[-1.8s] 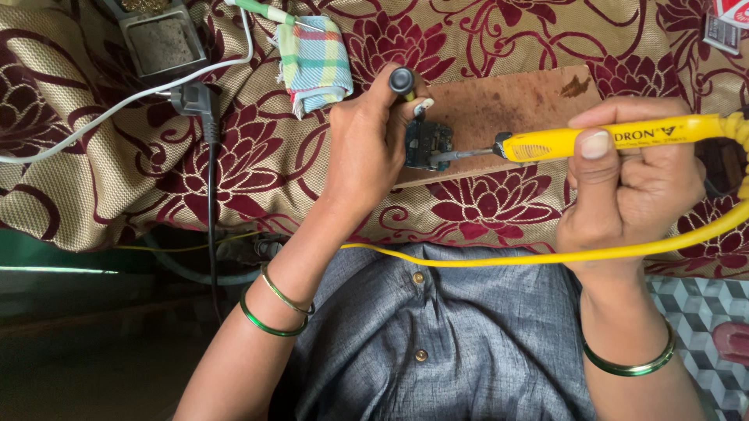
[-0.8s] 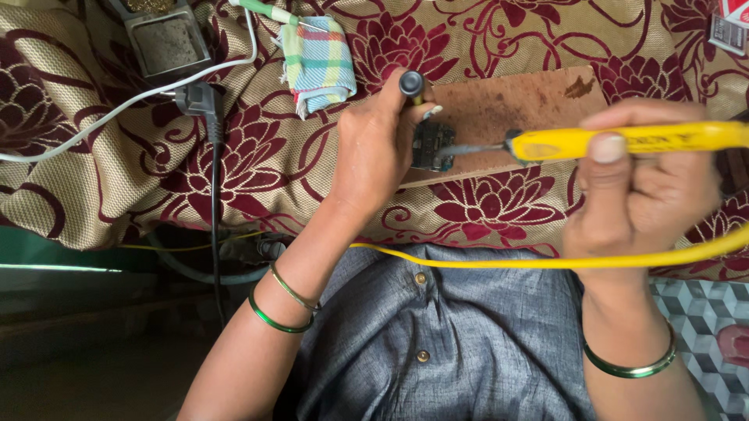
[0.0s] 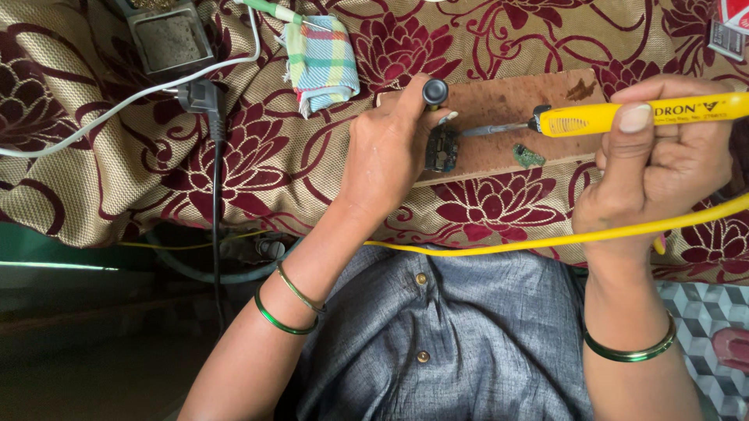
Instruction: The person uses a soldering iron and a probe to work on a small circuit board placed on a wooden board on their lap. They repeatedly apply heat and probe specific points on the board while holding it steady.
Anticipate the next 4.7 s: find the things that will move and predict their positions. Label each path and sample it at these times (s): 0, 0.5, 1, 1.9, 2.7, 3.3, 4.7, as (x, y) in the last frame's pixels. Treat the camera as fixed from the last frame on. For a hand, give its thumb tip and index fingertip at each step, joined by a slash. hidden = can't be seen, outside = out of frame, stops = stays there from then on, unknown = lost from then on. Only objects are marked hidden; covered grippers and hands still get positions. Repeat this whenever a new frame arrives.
yellow soldering iron: (609, 118) (590, 119) (602, 118) (592, 122) (586, 115) (583, 112) (593, 109)
right hand: (633, 110)/(631, 111) (615, 101)/(611, 108) (628, 108)/(627, 108) (617, 103)/(613, 111) (609, 103)/(617, 101) (601, 96)/(613, 97) (616, 101)/(623, 97)

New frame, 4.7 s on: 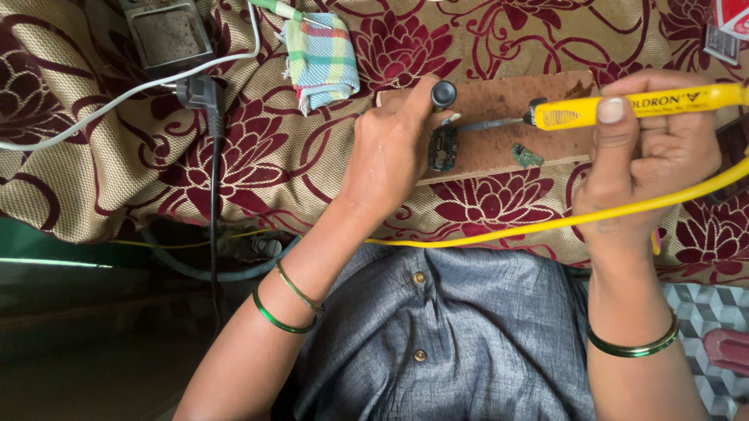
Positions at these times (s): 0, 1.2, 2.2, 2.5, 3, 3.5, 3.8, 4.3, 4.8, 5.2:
yellow soldering iron: (594, 111) (608, 128) (603, 128) (602, 128) (580, 125) (607, 127) (603, 124) stops
right hand: (618, 103)/(624, 100) (635, 124)/(636, 124) (624, 121)/(626, 118) (623, 117)/(623, 118) (596, 114)/(601, 120) (635, 122)/(633, 121) (628, 116)/(628, 119) (627, 120)/(626, 120) (624, 122)/(623, 123) (623, 120)/(619, 119)

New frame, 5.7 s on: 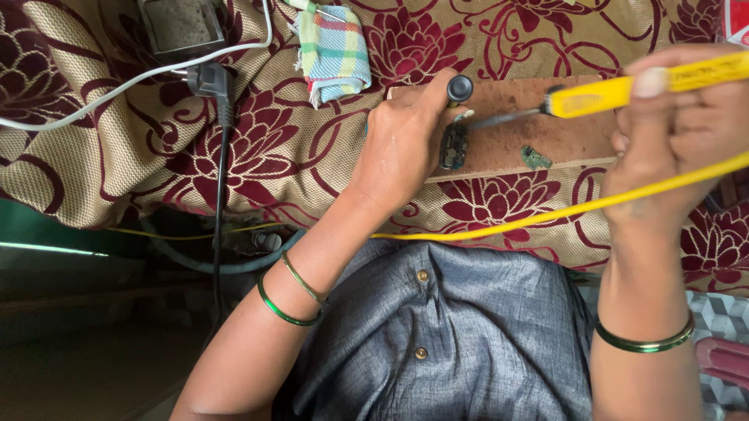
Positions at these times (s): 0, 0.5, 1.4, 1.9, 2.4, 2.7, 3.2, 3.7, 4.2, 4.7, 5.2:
yellow soldering iron: (618, 92) (642, 111) (628, 117) (610, 99) (631, 124) (628, 124) (644, 135) (623, 133) (611, 129) (614, 124) (638, 133)
right hand: (650, 71)/(637, 92) (679, 102)/(657, 111) (660, 107)/(646, 118) (637, 82)/(632, 96) (666, 114)/(648, 127) (658, 112)/(642, 127) (677, 126)/(656, 137) (650, 124)/(640, 133) (631, 126)/(627, 127) (639, 109)/(627, 128) (669, 128)/(654, 132)

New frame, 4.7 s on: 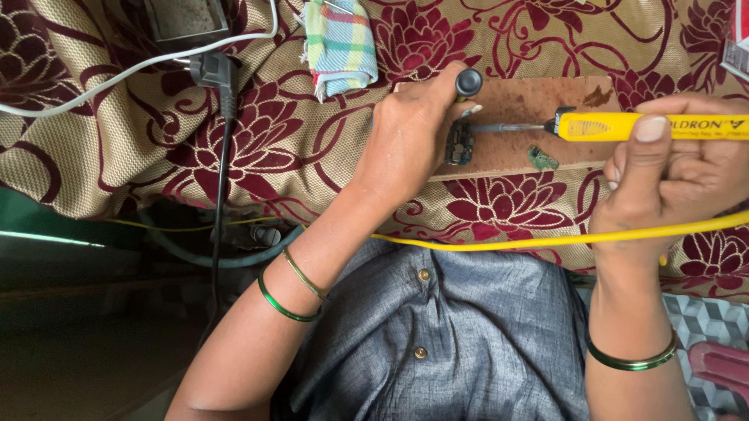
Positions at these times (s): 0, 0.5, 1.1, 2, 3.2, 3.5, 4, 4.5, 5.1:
yellow soldering iron: (625, 127) (649, 137) (631, 135) (614, 118) (622, 144) (657, 136) (637, 122) (655, 177) (632, 204)
right hand: (652, 113)/(637, 131) (681, 132)/(664, 137) (661, 124)/(648, 135) (633, 111)/(643, 114) (643, 139)/(649, 142) (689, 124)/(667, 139) (679, 106)/(650, 126) (696, 178)/(673, 178) (664, 197)/(655, 200)

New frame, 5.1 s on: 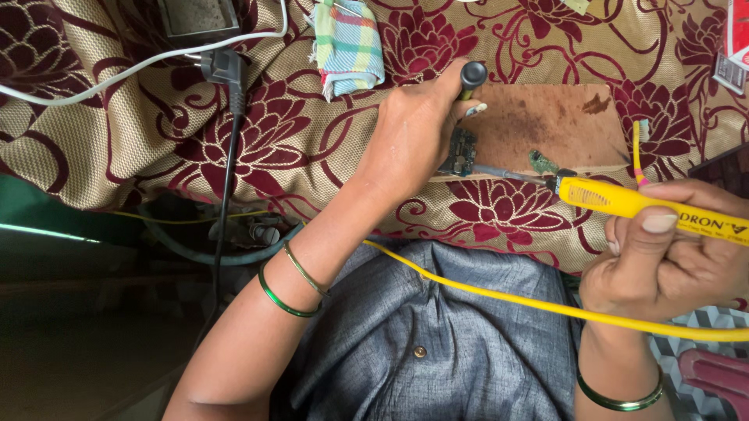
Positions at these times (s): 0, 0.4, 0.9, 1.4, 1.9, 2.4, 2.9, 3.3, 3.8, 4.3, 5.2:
yellow soldering iron: (628, 203) (628, 182) (620, 161) (619, 153) (607, 148) (629, 157) (631, 157) (626, 158) (619, 163) (620, 163) (618, 131)
left hand: (474, 102)/(464, 79) (475, 102)/(465, 78) (475, 100)/(465, 75) (476, 98)/(468, 73) stops
right hand: (660, 197)/(650, 200) (657, 181)/(651, 184) (644, 159)/(643, 159) (643, 149)/(640, 154) (632, 142)/(633, 144) (656, 149)/(650, 158) (655, 152)/(649, 158) (655, 148)/(639, 164) (641, 159)/(638, 163) (644, 159)/(639, 162) (638, 121)/(644, 129)

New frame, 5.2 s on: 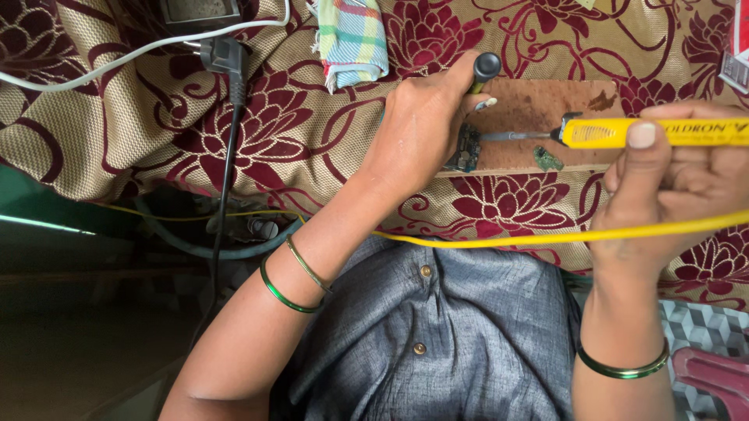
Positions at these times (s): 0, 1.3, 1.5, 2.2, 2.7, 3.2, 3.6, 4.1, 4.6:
yellow soldering iron: (626, 132) (603, 162) (597, 160) (624, 181) (614, 203) (626, 213) (625, 208) (614, 179) (619, 146)
black and green screwdriver-like probe: (480, 81) (462, 61) (465, 64) (465, 71) (467, 72) (479, 82) (478, 82) (483, 82) (487, 83)
left hand: (488, 96)/(478, 65) (470, 83)/(454, 46) (468, 83)/(457, 48) (472, 88)/(463, 53) (475, 91)/(463, 77) (481, 101)/(477, 77) (481, 102)/(472, 84) (481, 102)/(486, 65) (485, 102)/(481, 72)
right hand: (648, 122)/(652, 131) (624, 155)/(631, 158) (613, 157)/(623, 159) (649, 179)/(645, 177) (638, 199)/(638, 198) (657, 215)/(648, 210) (659, 206)/(651, 204) (641, 176)/(638, 178) (644, 141)/(637, 144)

